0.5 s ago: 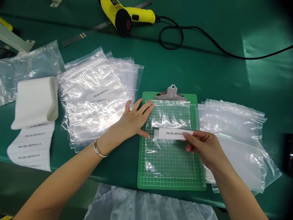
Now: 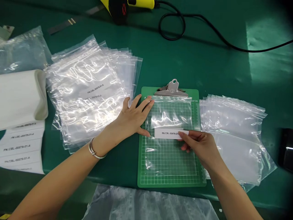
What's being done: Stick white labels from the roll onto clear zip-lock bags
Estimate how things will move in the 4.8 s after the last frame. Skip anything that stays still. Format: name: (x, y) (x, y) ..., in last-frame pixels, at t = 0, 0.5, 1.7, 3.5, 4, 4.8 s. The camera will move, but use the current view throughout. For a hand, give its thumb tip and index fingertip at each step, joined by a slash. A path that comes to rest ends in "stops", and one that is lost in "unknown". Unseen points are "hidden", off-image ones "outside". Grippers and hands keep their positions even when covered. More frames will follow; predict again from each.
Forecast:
clear zip-lock bag: (170, 136) (170, 136) (170, 136) (90, 105) (86, 108) (86, 108)
white printed label: (171, 133) (172, 133) (169, 131) (86, 95) (79, 105) (79, 105)
folded strip of white labels: (22, 124) (22, 124) (22, 124) (22, 124) (22, 124) (40, 150)
right hand: (178, 133)/(177, 137) (177, 131)/(176, 136) (184, 125)/(177, 134) unknown

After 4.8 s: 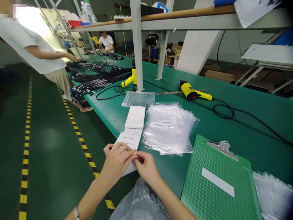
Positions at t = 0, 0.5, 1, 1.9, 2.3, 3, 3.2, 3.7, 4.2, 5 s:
clear zip-lock bag: hidden hidden hidden outside (220, 190) (220, 186) (221, 187) (224, 186) (223, 186) (220, 183)
white printed label: hidden hidden (165, 160) hidden outside (245, 206) (240, 206) (253, 177) (243, 168) (240, 181)
folded strip of white labels: (131, 134) (127, 133) (132, 132) (133, 128) stops
left hand: (135, 151)/(137, 152) (122, 144)/(124, 146) (157, 170)/(165, 166) outside (211, 183)/(219, 167) (206, 162)/(208, 142) (206, 162)/(209, 143) (205, 160)/(210, 142) (205, 164)/(209, 142) (200, 164)/(208, 142)
right hand: (133, 158)/(128, 161) (133, 160)/(130, 159) (174, 165)/(159, 153) unknown

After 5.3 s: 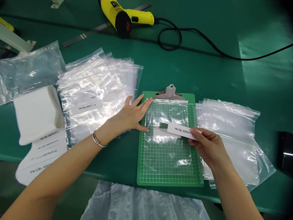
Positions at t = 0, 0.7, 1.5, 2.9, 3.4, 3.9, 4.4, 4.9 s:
white printed label: (183, 131) (184, 132) (175, 132) (169, 133) stops
left hand: (148, 130)/(152, 99) (149, 129)/(152, 99) (148, 129)/(152, 98) (148, 129)/(153, 98) (149, 129)/(153, 98) (149, 129)/(154, 98) (147, 129)/(153, 98) (158, 146)/(166, 132)
right hand: (191, 131)/(190, 129) (194, 131)/(193, 130) (183, 128)/(182, 127) (174, 129)/(171, 128) (174, 129)/(172, 128) (173, 129)/(171, 129) (172, 129)/(169, 129) (174, 129)/(170, 132)

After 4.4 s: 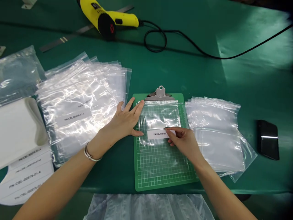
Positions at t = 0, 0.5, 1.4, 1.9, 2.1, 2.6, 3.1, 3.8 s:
clear zip-lock bag: (163, 138) (163, 138) (163, 138) (160, 155) (169, 151) (80, 125) (89, 121) (87, 117)
white printed label: (160, 134) (162, 134) (164, 132) (159, 145) (167, 140) (94, 109) (91, 107) (89, 109)
folded strip of white labels: (23, 156) (23, 156) (23, 156) (23, 156) (23, 156) (23, 156) (23, 156) (33, 175)
left hand: (141, 133)/(144, 102) (154, 149)/(160, 134) (154, 150)/(159, 136) (154, 121)/(149, 122) (165, 122)/(156, 120) (2, 45)/outside (59, 129)/(55, 112) outside
right hand: (166, 130)/(163, 130) (167, 129)/(164, 133) (169, 144)/(176, 129) (174, 157)/(188, 141) (175, 151)/(185, 131) (117, 146)/(122, 130) (112, 144)/(112, 125) outside

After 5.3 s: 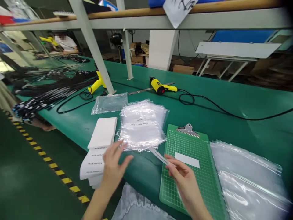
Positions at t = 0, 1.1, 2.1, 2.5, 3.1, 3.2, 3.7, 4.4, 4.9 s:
clear zip-lock bag: hidden (265, 211) (199, 173) (191, 165) (191, 164) (192, 165) (192, 164) (190, 163) (189, 163)
white printed label: (159, 156) outside (274, 218) (194, 184) (195, 183) (196, 182) (206, 159) (200, 159) (189, 157)
left hand: (131, 156)/(130, 147) (246, 172)/(242, 167) (181, 160)/(182, 153) (178, 147)/(180, 130) (178, 149)/(178, 130) (178, 148)/(177, 130) (176, 149)/(179, 134) (173, 156)/(178, 135) (173, 156)/(177, 134)
right hand: (168, 163)/(165, 162) outside outside (208, 187)/(202, 186) (208, 186)/(203, 185) (209, 184)/(205, 185) (215, 163)/(215, 163) (207, 158)/(207, 160) (196, 156)/(196, 159)

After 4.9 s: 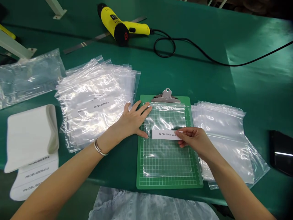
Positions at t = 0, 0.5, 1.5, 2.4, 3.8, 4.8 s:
clear zip-lock bag: (167, 140) (167, 140) (167, 140) (167, 140) (165, 148) (90, 123)
white printed label: (166, 134) (166, 135) (166, 135) (169, 134) (167, 139) (90, 114)
left hand: (148, 136)/(151, 107) (148, 137)/(151, 108) (147, 137)/(151, 107) (159, 153)/(162, 135) (158, 113)/(153, 108) outside
right hand: (174, 133)/(174, 133) (172, 133)/(173, 133) (171, 132)/(172, 133) (174, 127)/(174, 135) (175, 149)/(179, 136) unknown

